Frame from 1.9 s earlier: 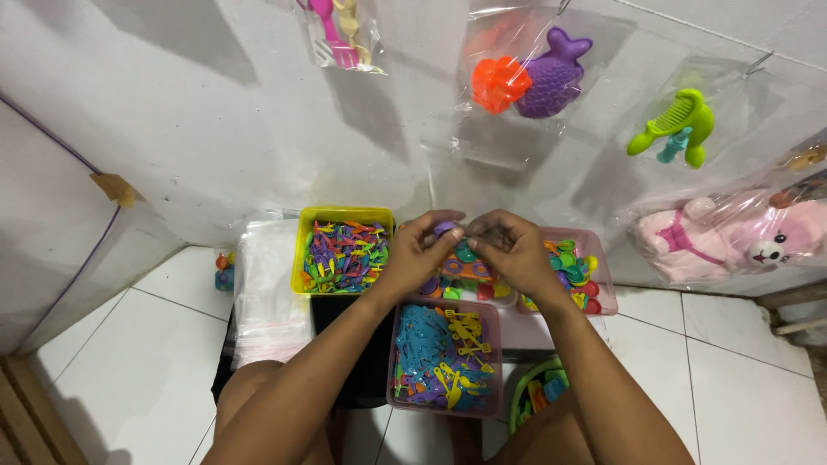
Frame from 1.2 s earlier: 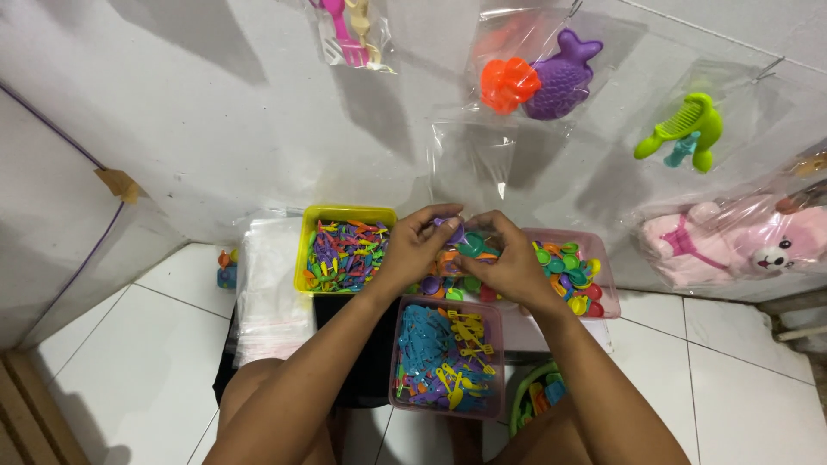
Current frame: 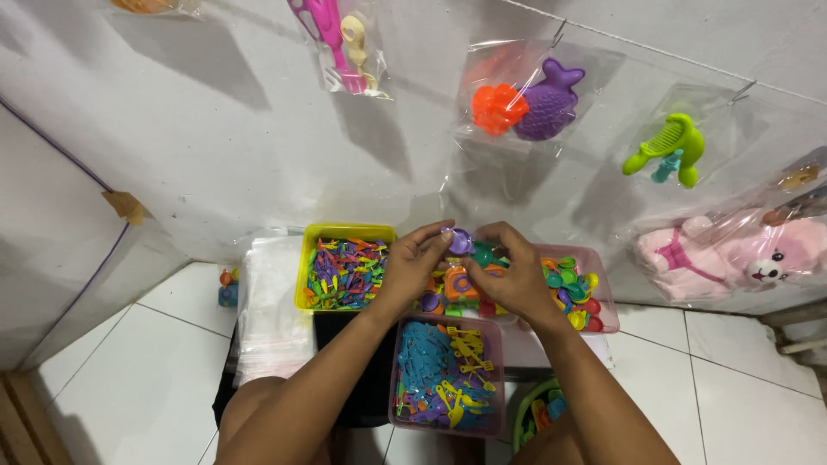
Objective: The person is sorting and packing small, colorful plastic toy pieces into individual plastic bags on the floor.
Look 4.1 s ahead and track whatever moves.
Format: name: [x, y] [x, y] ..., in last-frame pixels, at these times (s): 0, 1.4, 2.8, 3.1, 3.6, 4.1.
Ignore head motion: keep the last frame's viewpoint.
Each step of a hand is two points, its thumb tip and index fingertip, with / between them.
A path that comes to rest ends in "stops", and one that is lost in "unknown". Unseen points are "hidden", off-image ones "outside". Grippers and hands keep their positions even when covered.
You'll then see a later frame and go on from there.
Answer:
clear plastic bag with toy stove and pans: [476, 226] [477, 235] [467, 227] [470, 231] [460, 227] [452, 246]
left hand: [449, 235]/[450, 222] [457, 246]/[453, 230] [452, 232]/[452, 216] [444, 230]/[448, 212] [436, 223]/[445, 230] [440, 228]/[441, 228]

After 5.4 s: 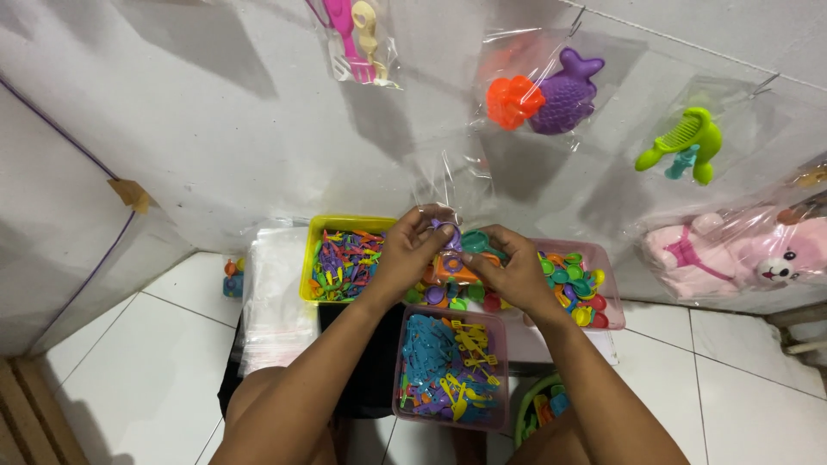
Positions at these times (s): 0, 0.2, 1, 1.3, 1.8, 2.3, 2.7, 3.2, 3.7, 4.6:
clear plastic bag with toy stove and pans: [457, 222] [453, 220] [454, 221] [454, 224] [455, 232] [456, 231] [456, 232] [456, 248] [457, 249] [480, 253]
left hand: [454, 232]/[448, 208] [443, 215]/[448, 208] [447, 224]/[446, 210] [446, 223]/[450, 213] [441, 220]/[442, 216] [457, 239]/[451, 214] [447, 222]/[448, 213] [452, 234]/[451, 217] [456, 236]/[452, 211] [470, 266]/[465, 230]
right hand: [465, 262]/[468, 242] [467, 260]/[470, 237] [464, 255]/[465, 245] [473, 245]/[465, 246] [459, 265]/[471, 222] [456, 262]/[471, 220] [460, 256]/[469, 226] [478, 234]/[469, 235] [462, 251]/[469, 235] [474, 237]/[487, 229]

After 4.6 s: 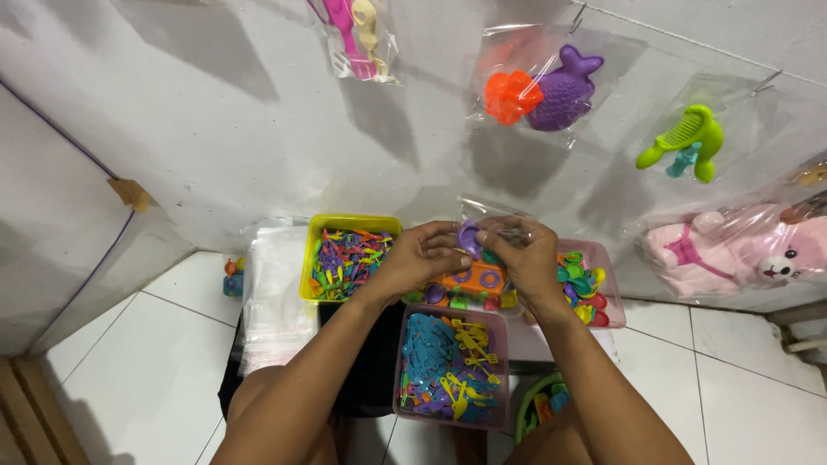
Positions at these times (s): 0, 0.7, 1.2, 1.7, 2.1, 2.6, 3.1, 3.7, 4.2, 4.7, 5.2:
clear plastic bag with toy stove and pans: [478, 251] [488, 260] [488, 260] [481, 255] [449, 267] [441, 256] [415, 249] [344, 222] [351, 218] [365, 220] [367, 229]
small yellow toy utensil: hidden hidden hidden hidden hidden hidden hidden hidden [391, 255] [421, 296] [409, 313]
left hand: [469, 263]/[463, 228] [466, 270]/[463, 248] [471, 273]/[466, 244] [470, 264]/[471, 247] [447, 230]/[454, 220] [439, 237]/[443, 227] [404, 211]/[400, 200] [322, 191]/[322, 183] [323, 189]/[325, 182] [347, 194]/[350, 187] [355, 198]/[359, 192]
right hand: [472, 234]/[485, 226] [481, 231]/[492, 226] [484, 230]/[496, 218] [491, 227]/[492, 219] [468, 244]/[463, 236] [472, 227]/[468, 218] [489, 196]/[479, 199] [384, 286]/[379, 274] [394, 253]/[402, 253] [410, 256]/[410, 245] [418, 317]/[412, 310]

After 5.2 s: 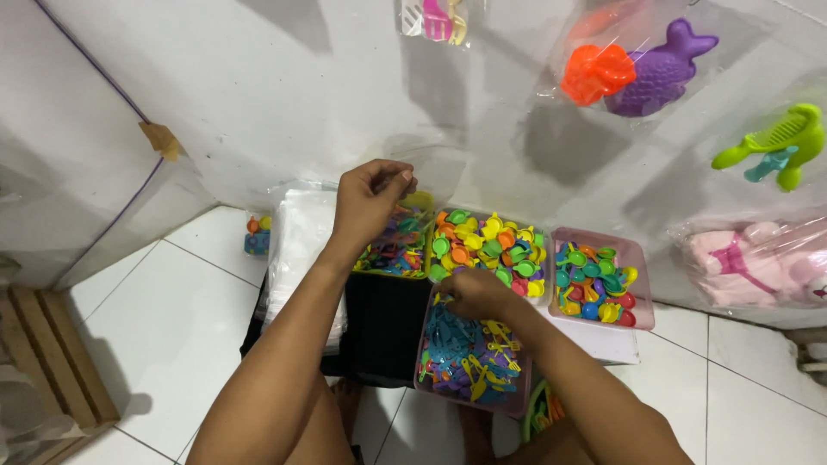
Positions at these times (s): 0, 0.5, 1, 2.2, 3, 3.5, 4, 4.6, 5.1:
clear plastic bag with toy stove and pans: [416, 209] [421, 212] [463, 227] [489, 252] [492, 252] [491, 252] [481, 252] [492, 244] [492, 243]
small yellow toy utensil: [438, 298] [474, 267] [535, 220] [516, 230] [515, 230] [508, 235] [500, 234] stops
left hand: [408, 176]/[413, 170] [414, 178]/[418, 174] [452, 203]/[455, 196] [490, 233]/[494, 226] [493, 230]/[496, 223] [493, 230]/[496, 224] [491, 219]/[495, 210] [482, 276]/[484, 225] [468, 265]/[478, 226]
right hand: [447, 304]/[442, 296] [481, 271]/[471, 264] [547, 223]/[552, 214] [530, 234]/[532, 225] [531, 229]/[533, 223] [522, 236]/[541, 197] [503, 262]/[498, 247] [507, 253]/[502, 240] [511, 244]/[510, 235]

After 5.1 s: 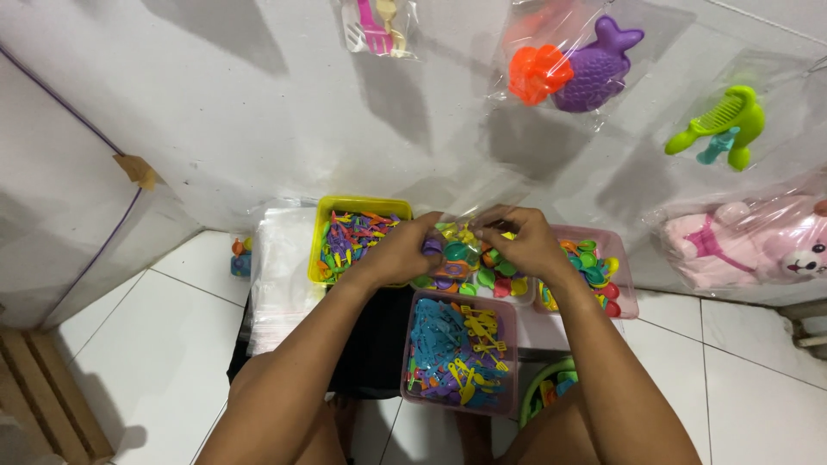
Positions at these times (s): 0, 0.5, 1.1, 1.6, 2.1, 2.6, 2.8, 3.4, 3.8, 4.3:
clear plastic bag with toy stove and pans: [460, 238] [461, 235] [458, 235] [459, 232] [461, 230] [462, 228] [461, 229] [459, 230] [437, 224] [370, 196]
left hand: [438, 262]/[446, 222] [438, 261]/[449, 219] [438, 255]/[448, 212] [440, 255]/[451, 214] [438, 255]/[450, 212] [440, 252]/[452, 211] [440, 252]/[451, 214] [436, 250]/[449, 216] [419, 196]/[427, 181] [356, 170]/[361, 163]
right hand: [479, 237]/[477, 228] [474, 230]/[478, 222] [481, 235]/[481, 228] [480, 227]/[483, 221] [480, 227]/[484, 222] [475, 236]/[475, 229] [470, 233]/[476, 233] [472, 234]/[466, 221] [453, 232]/[448, 221] [420, 233]/[408, 217]

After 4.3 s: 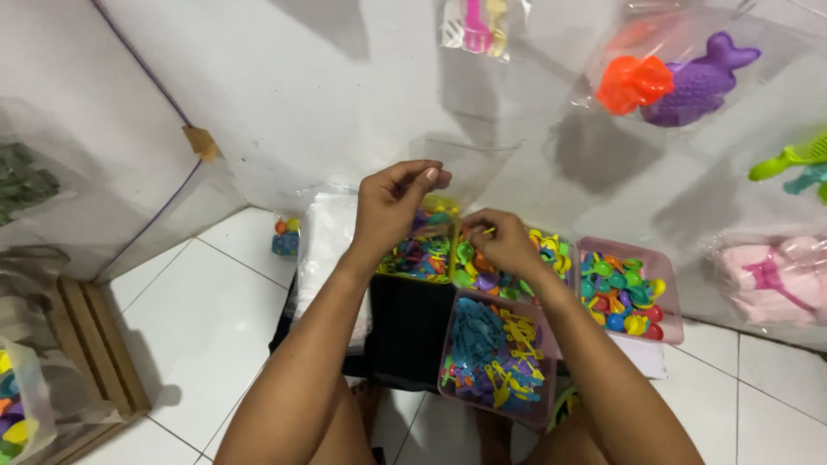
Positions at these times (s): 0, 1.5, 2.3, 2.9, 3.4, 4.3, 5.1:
clear plastic bag with toy stove and pans: [446, 200] [444, 198] [496, 214] [507, 233] [512, 229] [523, 248] [526, 257]
small purple toy piece: hidden [510, 221] [490, 232] [534, 223] [494, 232] [578, 215] [554, 232]
left hand: [436, 174]/[441, 167] [436, 175]/[440, 168] [488, 198]/[493, 196] [495, 204]/[501, 201] [500, 215]/[504, 210] [510, 234]/[514, 232] [518, 241]/[523, 236]
right hand: [476, 241]/[466, 223] [526, 227]/[515, 213] [489, 237]/[499, 221] [529, 230]/[539, 205] [496, 240]/[499, 218] [582, 222]/[574, 215] [553, 248]/[561, 239]

